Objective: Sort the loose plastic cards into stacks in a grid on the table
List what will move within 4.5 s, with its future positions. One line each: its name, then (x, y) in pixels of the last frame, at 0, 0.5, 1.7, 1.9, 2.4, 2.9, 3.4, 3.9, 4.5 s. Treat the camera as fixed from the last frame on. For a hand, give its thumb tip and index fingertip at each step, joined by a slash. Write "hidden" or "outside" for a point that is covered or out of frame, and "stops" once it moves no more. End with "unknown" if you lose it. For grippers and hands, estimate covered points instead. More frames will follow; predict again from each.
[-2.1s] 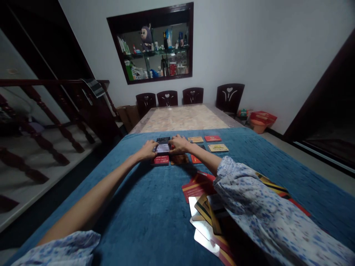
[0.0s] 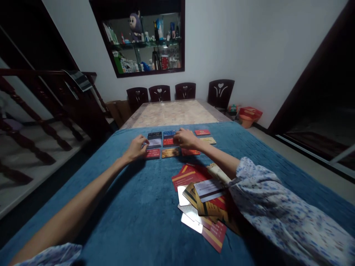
red plastic card: hidden hidden (257, 187) (257, 187) (249, 180) (248, 177) (242, 169) (240, 164) (243, 158)
left hand: (147, 145)/(149, 145) (169, 154)/(171, 157) (241, 189)/(249, 189) (245, 189)/(251, 190) (242, 185)/(237, 182) (238, 180)/(234, 181) (230, 168)/(228, 171) (225, 162)/(227, 163) (224, 161)/(229, 162)
right hand: (177, 143)/(175, 144) (196, 149)/(195, 152) (250, 171)/(243, 172) (251, 173)/(244, 174) (252, 183)/(243, 173) (252, 180)/(242, 173) (251, 167)/(243, 166) (250, 166)/(243, 164) (251, 165)/(245, 164)

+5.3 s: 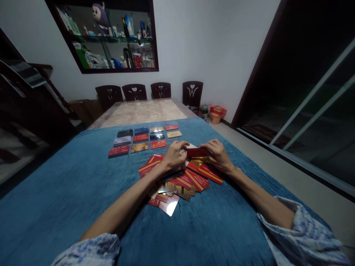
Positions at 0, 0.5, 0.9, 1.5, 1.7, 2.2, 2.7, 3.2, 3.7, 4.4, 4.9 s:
red plastic card: (197, 152) (194, 151) (194, 151) (186, 150) (181, 151) (168, 149) (150, 142) (140, 137) (138, 136) (137, 136) (139, 136)
left hand: (182, 153)/(190, 147) (184, 156)/(190, 148) (183, 155)/(188, 147) (177, 157)/(182, 149) (174, 158)/(177, 150) (163, 157)/(165, 150) (147, 151)/(149, 146) (138, 146)/(139, 141) (136, 144)/(137, 142) (136, 145)/(137, 143) (136, 142)/(138, 137)
right hand: (203, 149)/(197, 149) (202, 152)/(196, 146) (200, 153)/(194, 146) (192, 156)/(190, 146) (187, 157)/(185, 147) (175, 157)/(173, 148) (160, 149)/(160, 144) (150, 143)/(150, 139) (148, 142)/(148, 138) (149, 142)/(147, 139) (149, 141)/(147, 135)

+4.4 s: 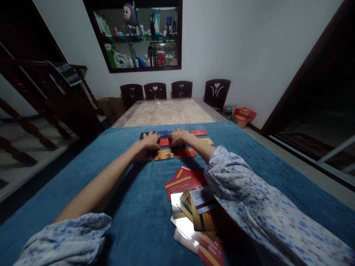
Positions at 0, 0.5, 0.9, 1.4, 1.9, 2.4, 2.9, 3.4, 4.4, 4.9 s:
gold plastic card: (254, 185) (254, 185) (254, 185) (254, 185) (254, 185) (266, 187) (266, 187) (268, 185) (266, 176) (273, 171)
left hand: (158, 148)/(159, 146) (159, 145)/(161, 140) (168, 142)/(171, 143) (189, 151)/(192, 155) (213, 168)/(216, 170) (243, 186)/(243, 180) (243, 187)/(238, 184) (237, 178)/(238, 180) (232, 171)/(237, 174) (233, 171)/(238, 172)
right hand: (173, 147)/(171, 143) (173, 146)/(171, 138) (187, 140)/(185, 140) (211, 150)/(209, 153) (238, 165)/(236, 167) (252, 189)/(245, 175) (255, 187)/(244, 175) (257, 180)/(252, 181) (259, 174)/(256, 177) (264, 167)/(257, 164)

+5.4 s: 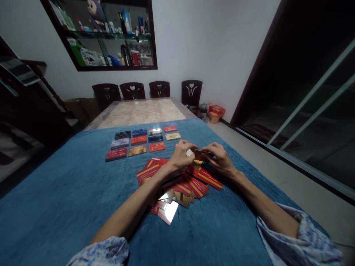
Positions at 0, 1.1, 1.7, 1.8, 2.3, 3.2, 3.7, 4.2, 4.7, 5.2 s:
gold plastic card: (201, 154) (195, 155) (196, 154) (196, 154) (194, 154) (178, 156) (155, 151) (141, 149) (137, 151) (137, 151)
left hand: (192, 155)/(198, 151) (185, 158)/(191, 152) (185, 158)/(191, 150) (185, 158)/(191, 150) (186, 158)/(190, 150) (169, 161)/(173, 155) (147, 158)/(151, 152) (134, 156)/(138, 151) (129, 158)/(133, 155) (129, 158)/(133, 155)
right hand: (204, 153)/(200, 152) (203, 158)/(197, 151) (201, 159)/(196, 149) (201, 159)/(197, 148) (200, 159)/(197, 147) (184, 161)/(182, 151) (162, 157)/(162, 148) (149, 154)/(149, 149) (146, 156)/(145, 151) (146, 155)/(144, 151)

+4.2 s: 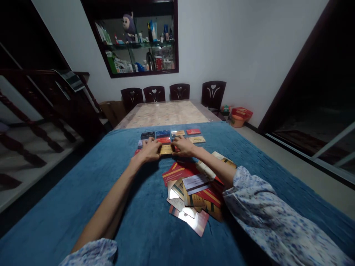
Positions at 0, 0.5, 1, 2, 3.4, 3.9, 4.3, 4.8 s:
glossy black plastic card: (219, 157) (219, 157) (219, 157) hidden (217, 155) (210, 150) stops
left hand: (159, 155)/(162, 151) (154, 156)/(157, 154) (154, 156)/(157, 155) (168, 152)/(174, 152) (210, 159)/(213, 161) (204, 159)/(207, 159) (204, 157)/(209, 160) (205, 155)/(205, 156)
right hand: (173, 155)/(172, 149) (169, 156)/(168, 152) (170, 155)/(167, 152) (198, 148)/(197, 150) (220, 156)/(217, 156) (212, 155)/(206, 152) (215, 151)/(212, 149) (214, 156)/(211, 153)

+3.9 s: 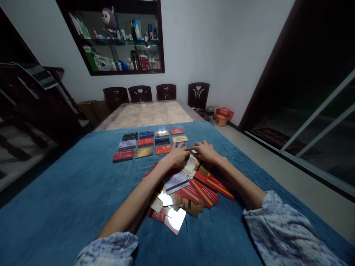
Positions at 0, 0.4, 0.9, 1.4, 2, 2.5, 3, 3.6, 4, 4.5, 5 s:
glossy black plastic card: (191, 150) (194, 150) (192, 152) (189, 155) (187, 149) (186, 148) (187, 148) (186, 143) (183, 144) stops
left hand: (186, 158)/(190, 158) (186, 157)/(191, 159) (187, 155)/(187, 156) (181, 155)/(184, 156) (179, 148)/(183, 151) (178, 151)/(184, 146) (178, 154)/(183, 146) (179, 152)/(183, 139) (177, 151)/(180, 141) (176, 152)/(178, 144) (177, 152)/(180, 148)
right hand: (193, 154)/(189, 151) (196, 151)/(195, 149) (195, 155)/(194, 153) (193, 156)/(189, 153) (194, 149)/(191, 148) (194, 150)/(190, 144) (194, 151)/(191, 146) (194, 148)/(189, 137) (191, 148)/(188, 140) (189, 149)/(186, 143) (188, 150)/(186, 145)

